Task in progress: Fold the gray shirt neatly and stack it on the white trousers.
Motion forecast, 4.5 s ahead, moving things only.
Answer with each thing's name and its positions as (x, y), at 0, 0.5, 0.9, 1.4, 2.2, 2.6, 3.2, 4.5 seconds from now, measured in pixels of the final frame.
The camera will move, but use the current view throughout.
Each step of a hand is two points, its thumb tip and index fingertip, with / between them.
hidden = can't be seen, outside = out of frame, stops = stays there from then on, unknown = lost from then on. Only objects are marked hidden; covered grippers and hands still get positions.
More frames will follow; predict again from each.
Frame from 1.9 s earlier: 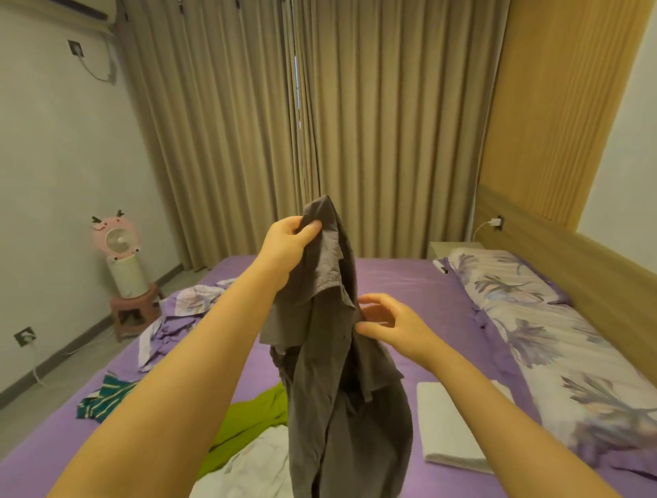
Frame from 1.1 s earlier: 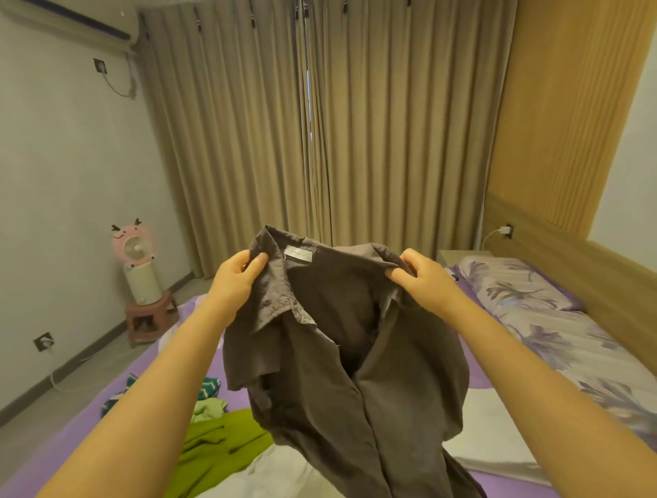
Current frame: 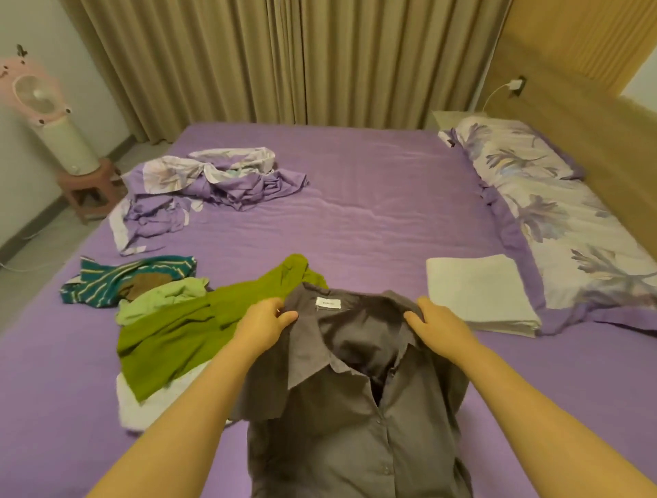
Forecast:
gray collared shirt: (364, 416) (353, 374) (341, 343) (353, 343) (351, 340) (351, 340) (364, 332) (350, 317)
left hand: (295, 311)/(283, 321) (297, 300)/(292, 304) (313, 276)/(311, 266) (371, 293)/(366, 298) (353, 278)/(354, 282) (349, 286)/(347, 285) (363, 276)/(356, 273) (288, 286)/(294, 284)
right hand: (405, 311)/(419, 319) (386, 298)/(394, 306) (374, 285)/(384, 278) (371, 314)/(377, 300) (383, 309)/(384, 303) (384, 306)/(386, 301) (409, 285)/(410, 276) (295, 320)/(302, 295)

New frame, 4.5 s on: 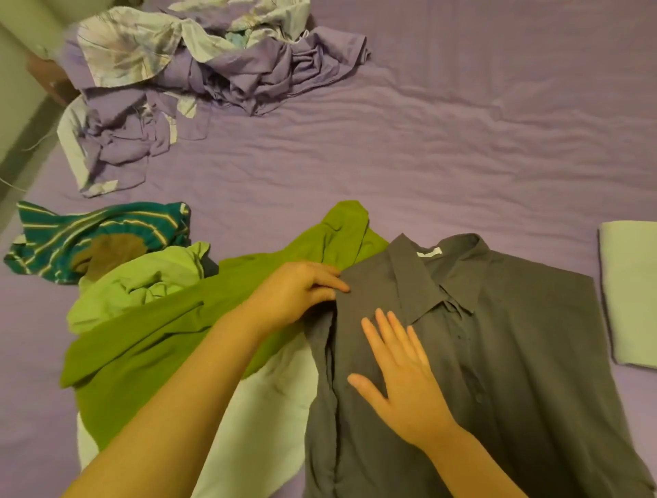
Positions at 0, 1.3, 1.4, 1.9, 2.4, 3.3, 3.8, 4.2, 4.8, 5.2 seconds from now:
gray collared shirt: (474, 390) (459, 435) (458, 437) (453, 443) (445, 430) (442, 444) (452, 459) (444, 447) (431, 422) (434, 416)
left hand: (336, 292)/(348, 284) (314, 453)/(295, 400) (314, 486)/(296, 430) outside outside outside/(483, 483) (463, 488)/(481, 445) (447, 345)/(447, 331) (422, 347)/(437, 337) (434, 338)/(431, 329)
right hand: (352, 372)/(365, 316) outside/(358, 480) outside/(364, 497) outside outside outside outside/(530, 466) (488, 420)/(483, 392) (461, 352)/(456, 345) (446, 328)/(442, 328)

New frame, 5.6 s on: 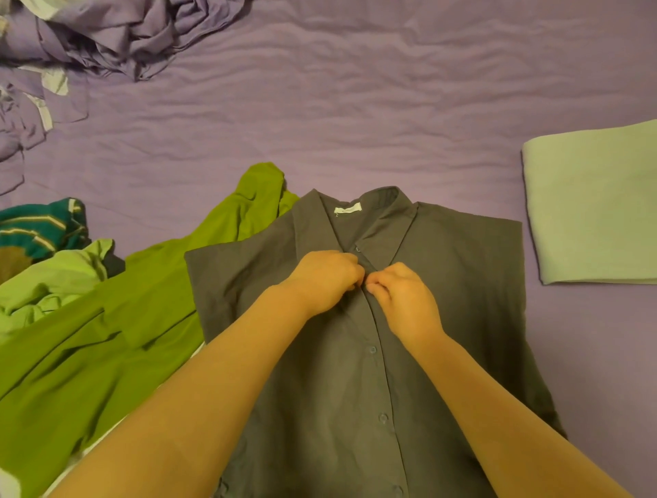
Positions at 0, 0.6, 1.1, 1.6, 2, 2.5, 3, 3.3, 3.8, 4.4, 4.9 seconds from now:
gray collared shirt: (370, 372) (367, 370) (367, 368) (369, 368) (370, 369) (372, 368) (372, 368) (373, 367) (373, 363) (377, 349) (376, 346)
left hand: (352, 276)/(358, 276) (355, 272)/(359, 272) (364, 275)/(362, 271) (370, 274)/(365, 265) (367, 276)/(361, 270) (358, 277)/(358, 274) (367, 272)/(365, 259) (362, 277)/(352, 279) (354, 267)/(357, 266) (346, 260)/(329, 213) (322, 258)/(307, 223)
right hand: (372, 281)/(366, 283) (374, 276)/(363, 281) (369, 275)/(366, 285) (369, 275)/(367, 285) (357, 284)/(357, 279) (372, 278)/(365, 273) (372, 280)/(365, 281) (373, 280)/(368, 274) (381, 257)/(380, 261) (392, 192)/(399, 163) (337, 267)/(347, 235)

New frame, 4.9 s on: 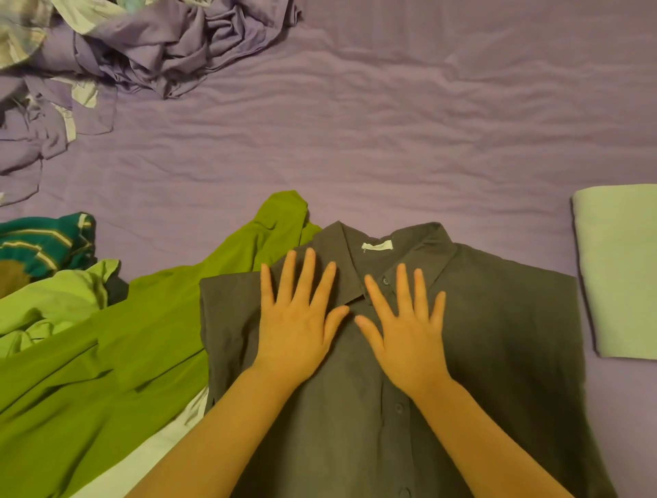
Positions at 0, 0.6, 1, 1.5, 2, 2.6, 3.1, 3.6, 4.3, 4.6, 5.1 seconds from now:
gray collared shirt: (395, 406) (392, 415) (392, 415) (392, 415) (392, 415) (389, 401) (394, 368) (387, 347) (392, 346) (402, 335) (410, 329)
left hand: (345, 305)/(330, 262) (396, 320)/(372, 267) (326, 357)/(290, 304) outside/(390, 444) outside outside (387, 372)/(360, 369) (385, 232)/(356, 222) (335, 266)/(315, 262) (283, 293)/(278, 285) (246, 250)/(225, 219)
right hand: (361, 316)/(373, 278) (388, 428)/(396, 397) (460, 413)/(477, 356) outside/(444, 464) outside outside (451, 373)/(438, 347) (421, 243)/(434, 241) (359, 271)/(361, 234) (358, 298)/(360, 258) (316, 347)/(335, 292)

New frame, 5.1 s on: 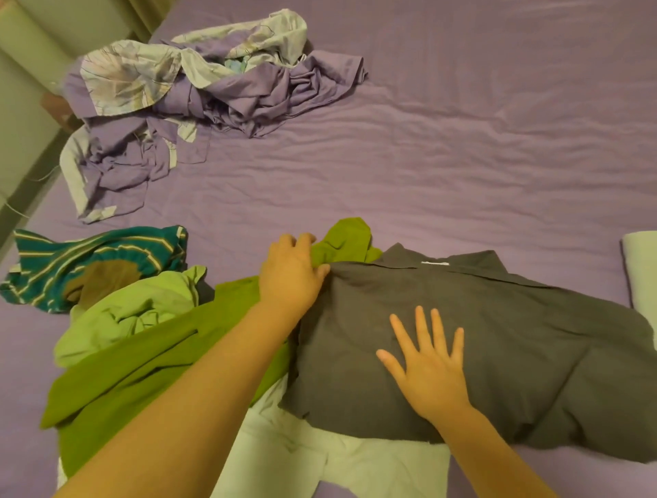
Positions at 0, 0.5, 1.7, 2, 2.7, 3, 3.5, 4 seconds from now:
gray collared shirt: (457, 354) (466, 357) (439, 352) (436, 356) (442, 352) (430, 350) (429, 355) (379, 346)
left hand: (326, 264)/(309, 238) (324, 296)/(315, 239) (424, 383)/(401, 338) (542, 415)/(505, 374) (582, 365)/(558, 315) (566, 350)/(545, 308) (522, 297)/(505, 285) (349, 301)/(337, 293)
right hand: (387, 352)/(398, 308) (371, 360)/(388, 316) (475, 384)/(460, 345) (600, 376)/(622, 338) (583, 365)/(654, 333) (589, 376)/(638, 341) (505, 379)/(527, 313) (412, 368)/(410, 315)

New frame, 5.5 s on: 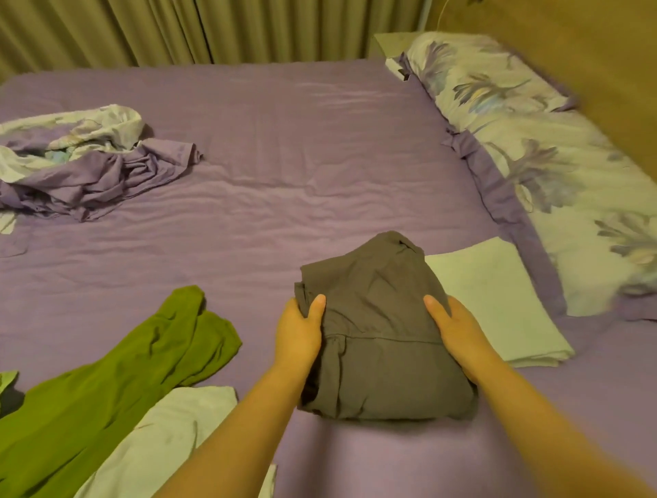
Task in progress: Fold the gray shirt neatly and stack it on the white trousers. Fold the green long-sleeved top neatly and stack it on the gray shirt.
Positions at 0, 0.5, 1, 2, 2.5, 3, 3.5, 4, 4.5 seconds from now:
gray collared shirt: (382, 334) (483, 299) (484, 296) (463, 298) stops
olive green long-sleeved top: (108, 385) (108, 385) (108, 385) (108, 385) (108, 385) (108, 385) (108, 385) (135, 407) (106, 417)
left hand: (320, 294)/(317, 298) (428, 272)/(420, 269) (482, 272)/(484, 267) (451, 331)/(441, 305) (353, 416)/(347, 374) outside/(131, 459) (34, 479)/(35, 441) (40, 455)/(43, 447) outside
right hand: (426, 293)/(422, 287) (526, 272)/(527, 259) (510, 270)/(524, 246) (468, 326)/(472, 302) (400, 396)/(393, 353) (215, 475)/(210, 419) (80, 459)/(94, 410) (84, 402)/(101, 399) (30, 419)/(29, 371)

